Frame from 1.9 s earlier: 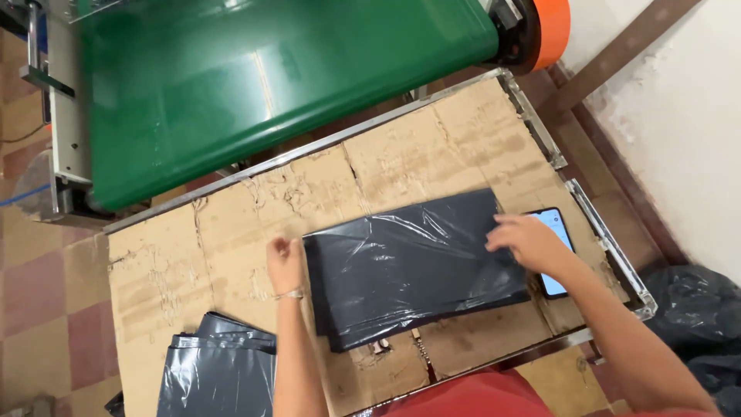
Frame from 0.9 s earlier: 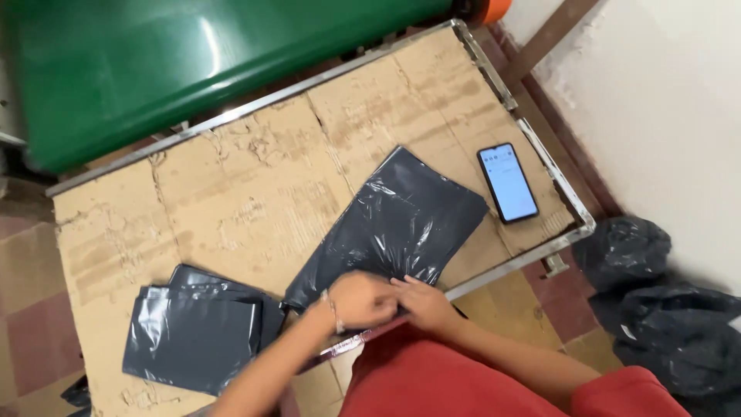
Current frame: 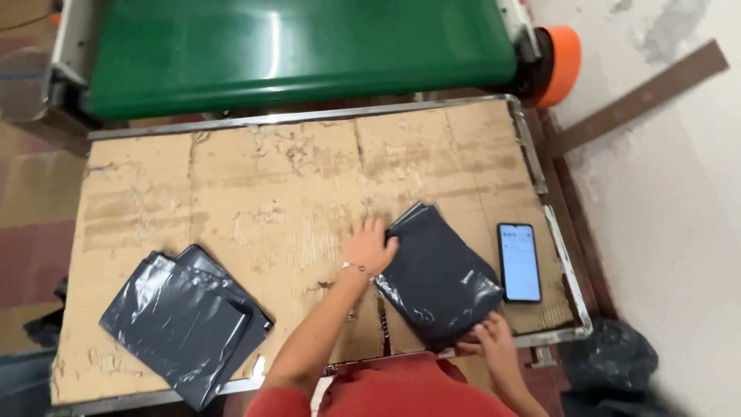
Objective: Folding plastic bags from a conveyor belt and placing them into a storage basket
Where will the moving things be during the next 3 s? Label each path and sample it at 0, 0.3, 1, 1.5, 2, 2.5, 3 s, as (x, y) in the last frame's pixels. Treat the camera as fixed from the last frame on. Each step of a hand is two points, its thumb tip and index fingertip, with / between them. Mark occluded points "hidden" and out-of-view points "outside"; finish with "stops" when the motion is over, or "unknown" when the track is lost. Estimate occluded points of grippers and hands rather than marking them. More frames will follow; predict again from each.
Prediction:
black plastic bag stack: (438, 276) (437, 275) (382, 268) (246, 302) (243, 308) outside outside
black plastic bag stack: (185, 322) (185, 322) (209, 317) (199, 345) hidden hidden hidden
left hand: (397, 237)/(385, 225) (404, 233)/(400, 230) (141, 289)/(143, 282) (167, 272)/(172, 262) (212, 266)/(203, 249) outside outside
right hand: (478, 322)/(483, 307) (481, 277)/(508, 239) (402, 256)/(409, 258) (265, 287)/(268, 285) (259, 293)/(270, 276) (9, 398)/(5, 359) outside

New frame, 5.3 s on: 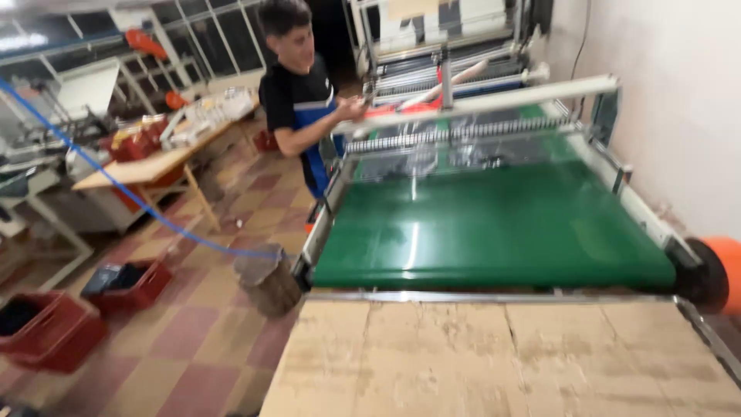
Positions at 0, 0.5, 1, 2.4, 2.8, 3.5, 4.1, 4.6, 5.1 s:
black plastic bag stack: (399, 156) (399, 156) (399, 156) (381, 274) (363, 362) (366, 391) (361, 386) (362, 373) outside
black plastic bag stack: (498, 145) (498, 145) (498, 145) (545, 284) (584, 369) stops

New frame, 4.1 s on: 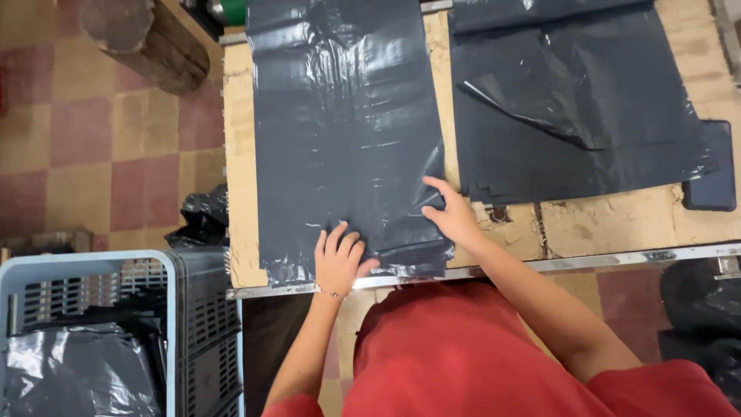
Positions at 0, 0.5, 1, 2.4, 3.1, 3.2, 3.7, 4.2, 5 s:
black plastic bag stack: (345, 127) (353, 114) (390, 146) (366, 106) (374, 148) (368, 145) (369, 189) (366, 207) (326, 195)
black plastic bag stack: (567, 81) (567, 81) (567, 81) (567, 81) (567, 81) (567, 81) (567, 81) (567, 81) (533, 55)
left hand: (381, 266)/(363, 245) (275, 259)/(278, 243) (269, 319)/(276, 302) (232, 98)/(287, 112) (357, 143)/(333, 110) (339, 158)/(310, 126) (332, 210)/(336, 209) (298, 208)/(287, 209) (548, 140)/(543, 141)
right hand: (421, 210)/(424, 176) (428, 189)/(422, 172) (531, 232)/(514, 225) (428, 63)/(439, 55) (372, 137)/(367, 95) (395, 121)/(398, 79) (373, 253)/(372, 244) (430, 223)/(417, 225) (645, 94)/(667, 82)

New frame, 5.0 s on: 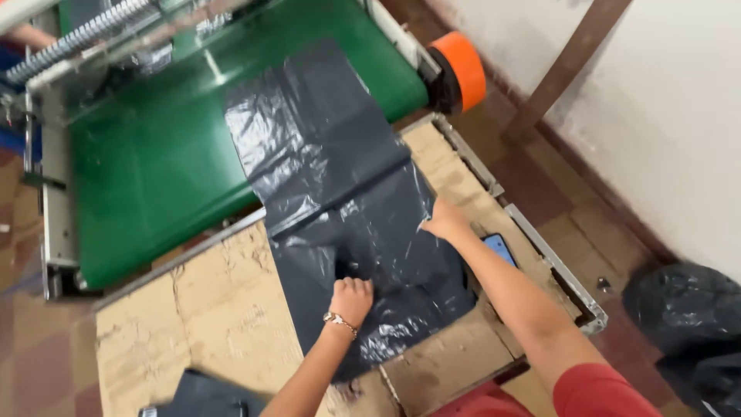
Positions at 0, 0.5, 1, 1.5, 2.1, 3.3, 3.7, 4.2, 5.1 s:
black plastic bag stack: (347, 208) (345, 201) (340, 227) (336, 227) (334, 232) (336, 405) (344, 273) (356, 262) (365, 298)
left hand: (366, 290)/(365, 291) (392, 340)/(382, 334) (360, 353)/(339, 324) (348, 346)/(333, 330) (362, 368)/(338, 347) outside (205, 268)/(221, 269) (268, 262)/(249, 259) (267, 268)/(266, 267)
right hand: (420, 227)/(437, 208) (425, 227)/(429, 186) (404, 245)/(390, 238) (418, 267)/(441, 232) (412, 288)/(432, 272) outside/(487, 394) (383, 192)/(401, 215) (366, 178)/(384, 156) (426, 269)/(422, 276)

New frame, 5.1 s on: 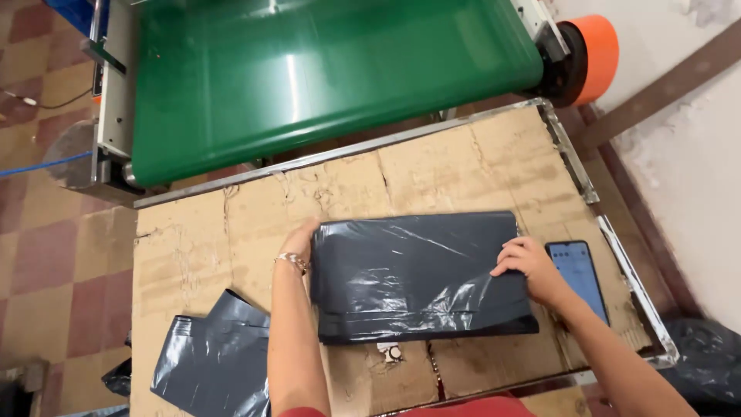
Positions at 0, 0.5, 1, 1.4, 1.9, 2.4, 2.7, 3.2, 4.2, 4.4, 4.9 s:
black plastic bag stack: (217, 357) (217, 357) (217, 357) (217, 357) (217, 357) (229, 368) (262, 344) (252, 373) (263, 348) (216, 360) outside
black plastic bag stack: (419, 276) (415, 279) (424, 293) (468, 302) (486, 309) (427, 303) (436, 308) (292, 330) (240, 367) (189, 387) outside
left hand: (324, 219)/(319, 217) (391, 269)/(376, 236) (389, 364)/(382, 363) (405, 261)/(411, 280) (442, 277)/(423, 261) (216, 347)/(211, 335) (168, 361)/(165, 352) (181, 331)/(180, 322) (198, 346)/(193, 329) (120, 415)/(107, 395) outside
right hand: (503, 266)/(496, 271) (406, 259)/(408, 225) (407, 376)/(398, 338) (508, 357)/(493, 351) (537, 363)/(548, 343) (459, 290)/(473, 286) (461, 297)/(482, 305) (319, 307)/(322, 302) (268, 352)/(259, 310) (247, 356)/(262, 343) outside

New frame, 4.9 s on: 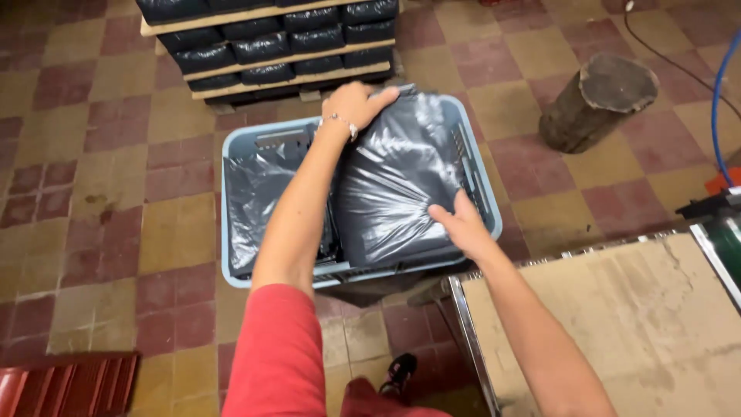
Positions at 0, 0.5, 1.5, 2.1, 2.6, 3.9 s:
left hand: (401, 92)/(376, 111) (405, 109)/(387, 122) (491, 177)/(491, 168) outside outside outside
right hand: (434, 208)/(443, 182) (357, 269)/(350, 239) (532, 382)/(528, 370) outside outside outside

